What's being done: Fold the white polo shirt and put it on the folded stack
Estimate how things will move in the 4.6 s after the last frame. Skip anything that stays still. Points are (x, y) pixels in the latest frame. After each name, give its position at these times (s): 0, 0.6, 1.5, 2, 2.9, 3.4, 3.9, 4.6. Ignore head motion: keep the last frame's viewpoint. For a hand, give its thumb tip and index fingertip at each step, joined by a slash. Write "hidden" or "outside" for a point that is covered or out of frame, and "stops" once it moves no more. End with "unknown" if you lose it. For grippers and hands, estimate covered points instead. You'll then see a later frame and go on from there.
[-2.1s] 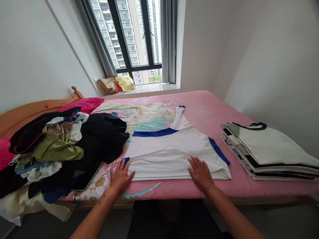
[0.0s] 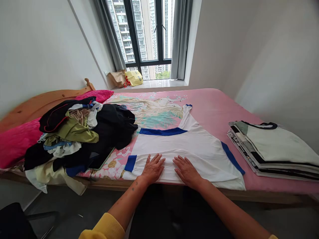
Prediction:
white polo shirt with blue trim: (182, 153) (175, 151) (175, 151) (172, 147) (174, 150) (174, 155) (176, 161) (176, 159)
left hand: (160, 166)/(164, 159) (161, 158)/(162, 150) (144, 129)/(144, 126) (143, 131)/(145, 127) (143, 131)/(146, 128) (136, 136)/(138, 137) (133, 150)/(137, 150) (141, 154)/(143, 149)
right hand: (177, 168)/(174, 160) (175, 157)/(173, 150) (191, 127)/(192, 123) (192, 116)/(195, 113) (192, 117)/(192, 116) (207, 128)/(206, 127) (227, 158)/(224, 153) (225, 165)/(220, 160)

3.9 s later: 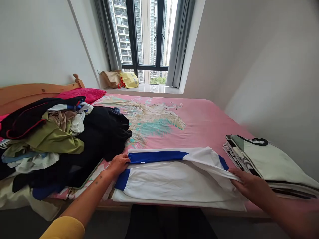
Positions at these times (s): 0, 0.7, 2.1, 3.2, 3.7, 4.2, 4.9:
white polo shirt with blue trim: (177, 178) (177, 176) (172, 173) stops
left hand: (128, 163)/(132, 163) (137, 168)/(139, 162) (196, 187)/(196, 181) (206, 172)/(209, 166) (206, 172)/(210, 165) (206, 175)/(210, 167) (209, 176)/(214, 169)
right hand: (233, 178)/(229, 172) (233, 187)/(227, 181) (216, 167)/(217, 170) (215, 170)/(207, 166) unknown

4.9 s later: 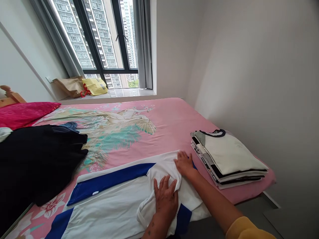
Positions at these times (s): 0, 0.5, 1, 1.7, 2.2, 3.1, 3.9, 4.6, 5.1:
white polo shirt with blue trim: (136, 199) (131, 203) (135, 206) outside outside outside (146, 199) (143, 202) (136, 202)
left hand: (173, 191)/(178, 180) (175, 191)/(177, 180) outside/(186, 237) outside outside unknown
right hand: (175, 159)/(176, 153) (177, 157)/(174, 154) (189, 221)/(189, 209) outside unknown

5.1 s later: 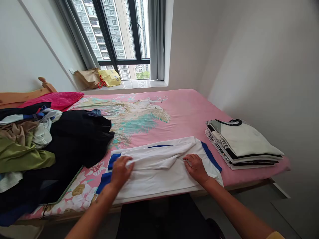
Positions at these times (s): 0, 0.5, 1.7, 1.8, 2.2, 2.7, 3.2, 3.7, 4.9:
left hand: (133, 164)/(132, 161) (173, 164)/(169, 168) (140, 152)/(142, 151) (140, 153)/(141, 151) (137, 147)/(136, 149) (148, 156)/(148, 152) (175, 178)/(176, 163) (152, 159)/(152, 152) (167, 172)/(171, 165)
right hand: (187, 162)/(184, 159) (189, 143)/(189, 145) (169, 175)/(165, 173) (170, 177)/(165, 173) (169, 175)/(165, 172) (187, 140)/(185, 142) (184, 139)/(183, 138) (185, 149)/(182, 144) (180, 149)/(177, 149)

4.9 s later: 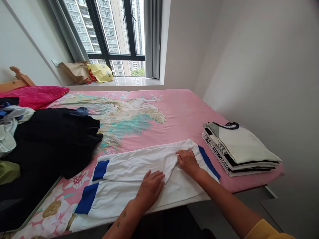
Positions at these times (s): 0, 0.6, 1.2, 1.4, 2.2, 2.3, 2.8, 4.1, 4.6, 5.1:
white polo shirt with blue trim: (150, 179) (153, 180) (157, 181) stops
left hand: (163, 183)/(167, 174) (138, 176)/(142, 168) (103, 169)/(103, 162) (105, 167)/(105, 165) (100, 164)/(101, 161) (103, 164)/(106, 160) (128, 177)/(127, 167) (141, 172)/(134, 158) (103, 169)/(104, 163) (79, 211)/(85, 187)
right hand: (177, 156)/(174, 155) (167, 163)/(168, 155) (159, 171)/(165, 158) unknown

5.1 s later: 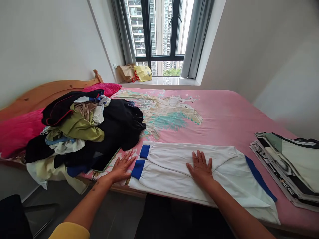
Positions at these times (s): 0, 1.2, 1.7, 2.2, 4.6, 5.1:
white polo shirt with blue trim: (197, 175) (197, 173) (209, 175) (208, 177) (243, 168) (246, 168)
left hand: (132, 172)/(135, 157) (137, 156)/(151, 149) (163, 152)/(166, 147) (177, 170)/(178, 158) (257, 172)/(246, 158) (264, 173)/(251, 159)
right hand: (187, 163)/(192, 153) (144, 160)/(146, 151) (191, 190)/(184, 181) (166, 167)/(164, 158) unknown

